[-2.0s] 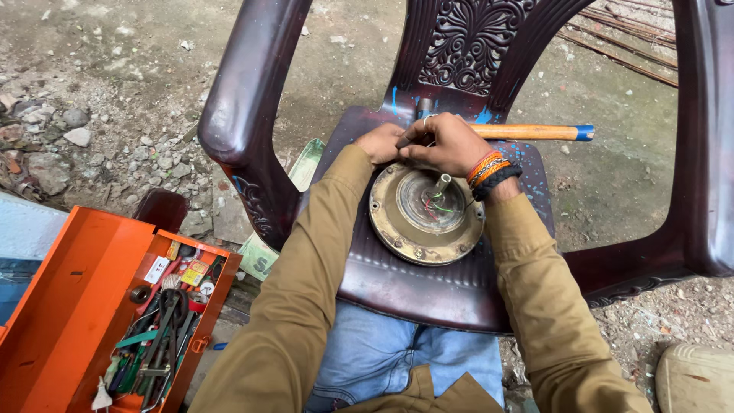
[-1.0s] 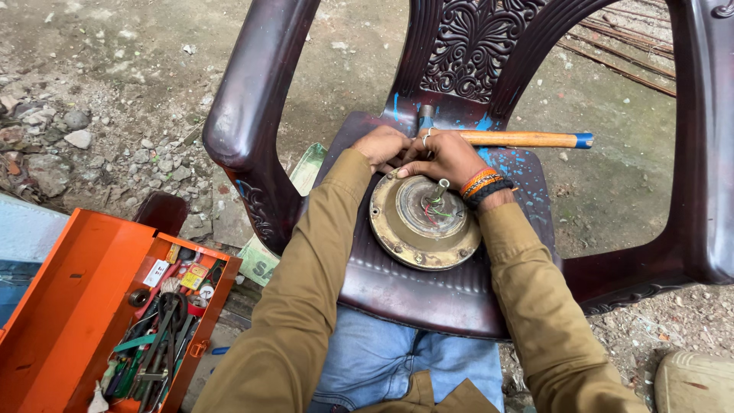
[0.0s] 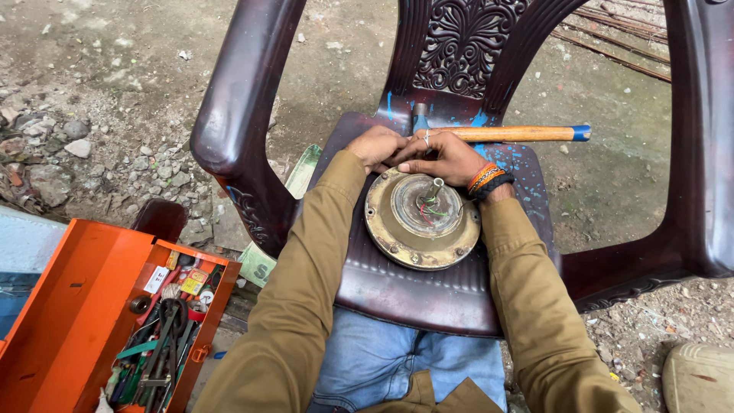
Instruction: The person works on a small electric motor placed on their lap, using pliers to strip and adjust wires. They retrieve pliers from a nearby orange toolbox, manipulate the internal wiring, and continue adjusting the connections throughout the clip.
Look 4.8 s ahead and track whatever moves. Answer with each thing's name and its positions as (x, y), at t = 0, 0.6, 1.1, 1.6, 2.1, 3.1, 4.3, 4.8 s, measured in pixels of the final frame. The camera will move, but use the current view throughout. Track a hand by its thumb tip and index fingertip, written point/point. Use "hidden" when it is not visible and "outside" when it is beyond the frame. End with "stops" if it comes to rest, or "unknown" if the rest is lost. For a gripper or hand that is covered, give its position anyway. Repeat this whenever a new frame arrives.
right hand: (403, 171)/(397, 164) (404, 171)/(398, 165) (402, 174)/(414, 167) (406, 173)/(403, 165) stops

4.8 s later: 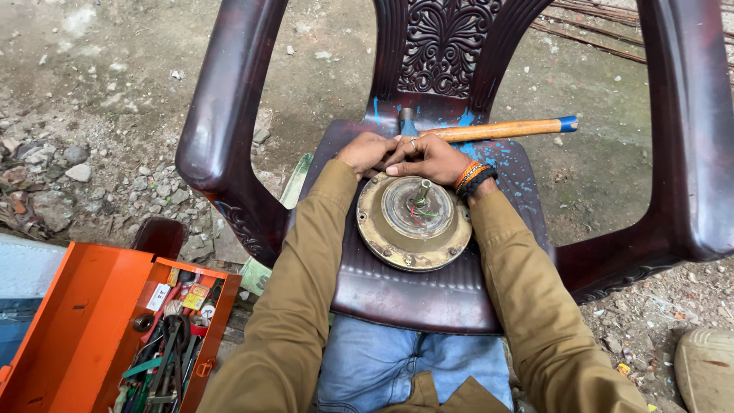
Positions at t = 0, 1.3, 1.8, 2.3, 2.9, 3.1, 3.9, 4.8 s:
left hand: (398, 136)/(399, 158) (409, 146)/(406, 162) (419, 151)/(413, 165) (424, 170)/(423, 166) stops
right hand: (392, 174)/(387, 170) (452, 255)/(452, 244) (450, 253)/(467, 250) (451, 253)/(463, 252) (454, 175)/(456, 167) (468, 175)/(468, 165) (453, 177)/(456, 163) (457, 169)/(456, 165)

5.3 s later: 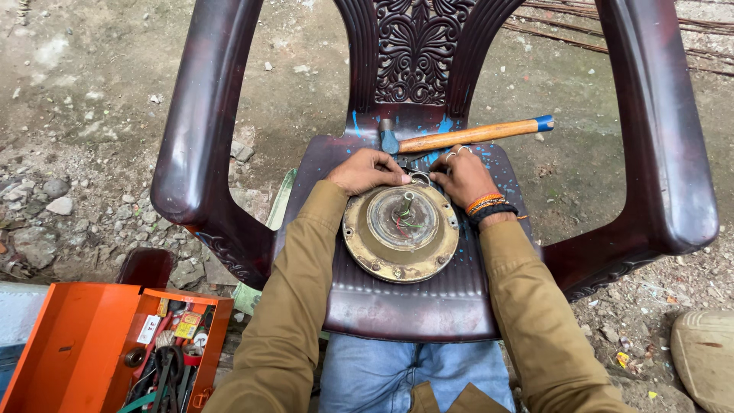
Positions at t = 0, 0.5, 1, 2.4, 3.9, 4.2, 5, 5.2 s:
small metal screw: hidden hidden hidden (417, 152) (414, 153) (410, 156) (436, 201) (440, 196)
left hand: (405, 181)/(401, 180) (405, 180)/(401, 180) (404, 168)/(396, 174) (411, 160)/(411, 147) (410, 162)/(411, 146) (408, 163)/(406, 149) (413, 173)/(408, 167) (412, 177)/(408, 171)
right hand: (432, 177)/(436, 169) (438, 171)/(438, 164) (442, 167)/(440, 160) (424, 150)/(419, 150) (419, 152)/(413, 157) (415, 158)/(417, 155) (443, 206)/(442, 196) (444, 203)/(445, 192)

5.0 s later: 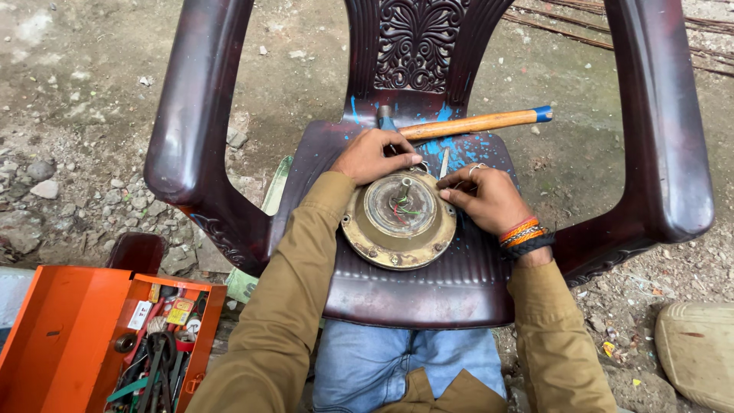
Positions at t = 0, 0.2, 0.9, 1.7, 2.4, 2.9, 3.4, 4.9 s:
small metal screw: (439, 190) (443, 185) (434, 174) hidden hidden hidden hidden hidden
left hand: (417, 161)/(411, 156) (416, 166)/(411, 160) (408, 154)/(405, 154) (361, 111)/(367, 125) stops
right hand: (446, 195)/(444, 186) (447, 192)/(448, 181) (434, 179)/(433, 168) (339, 226)/(341, 214) (340, 220)/(346, 212) (336, 216)/(339, 210) (333, 224)/(340, 203) (339, 225)/(335, 206)

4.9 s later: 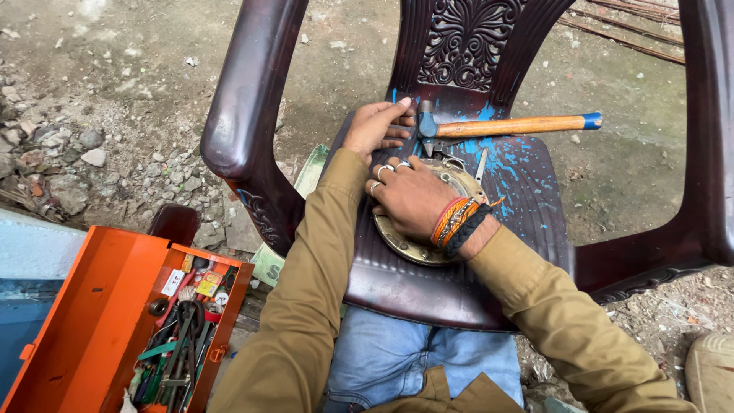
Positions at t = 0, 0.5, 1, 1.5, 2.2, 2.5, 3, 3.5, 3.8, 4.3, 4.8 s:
round brass-colored fan motor with wires: (431, 212) (431, 212) (431, 212) (431, 212) (431, 212) (431, 212) (431, 212) (433, 208) (444, 187) (448, 168) (448, 168)
left hand: (406, 101)/(409, 115) (407, 101)/(411, 116) (408, 102)/(411, 116) (410, 103)/(413, 116) (412, 104)/(415, 117) (411, 104)/(414, 117) (421, 117)/(420, 130) (445, 150)/(431, 162) (442, 132)/(430, 139) (435, 106)/(423, 113) (423, 127)/(421, 116)
right hand: (378, 212)/(375, 193) (372, 201)/(374, 194) (368, 204)/(382, 201) (384, 210)/(384, 194) (383, 208)/(387, 193) (372, 206)/(384, 194) (490, 140)/(504, 158) (474, 171)/(481, 190) (479, 143)/(486, 163) (483, 115)/(486, 130) (498, 192)/(499, 181)

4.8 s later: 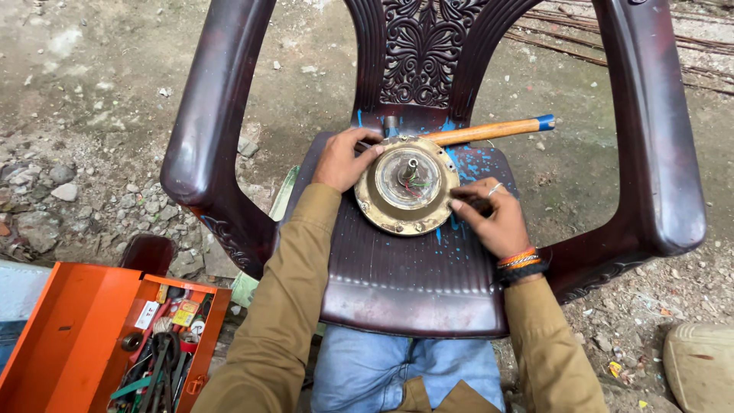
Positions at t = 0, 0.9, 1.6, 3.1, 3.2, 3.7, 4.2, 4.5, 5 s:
left hand: (380, 147)/(377, 136) (375, 154)/(372, 144) (409, 189)/(403, 163) (406, 196)/(404, 185) (408, 194)/(402, 183) (406, 204)/(405, 183) (411, 204)/(410, 187) stops
right hand: (455, 205)/(455, 194) (446, 205)/(463, 205) (426, 193)/(435, 171) (418, 192)/(427, 200) (416, 201)/(423, 205) (431, 214)/(426, 209) (423, 228)/(422, 232) (445, 215)/(437, 224) (426, 203)/(433, 199)

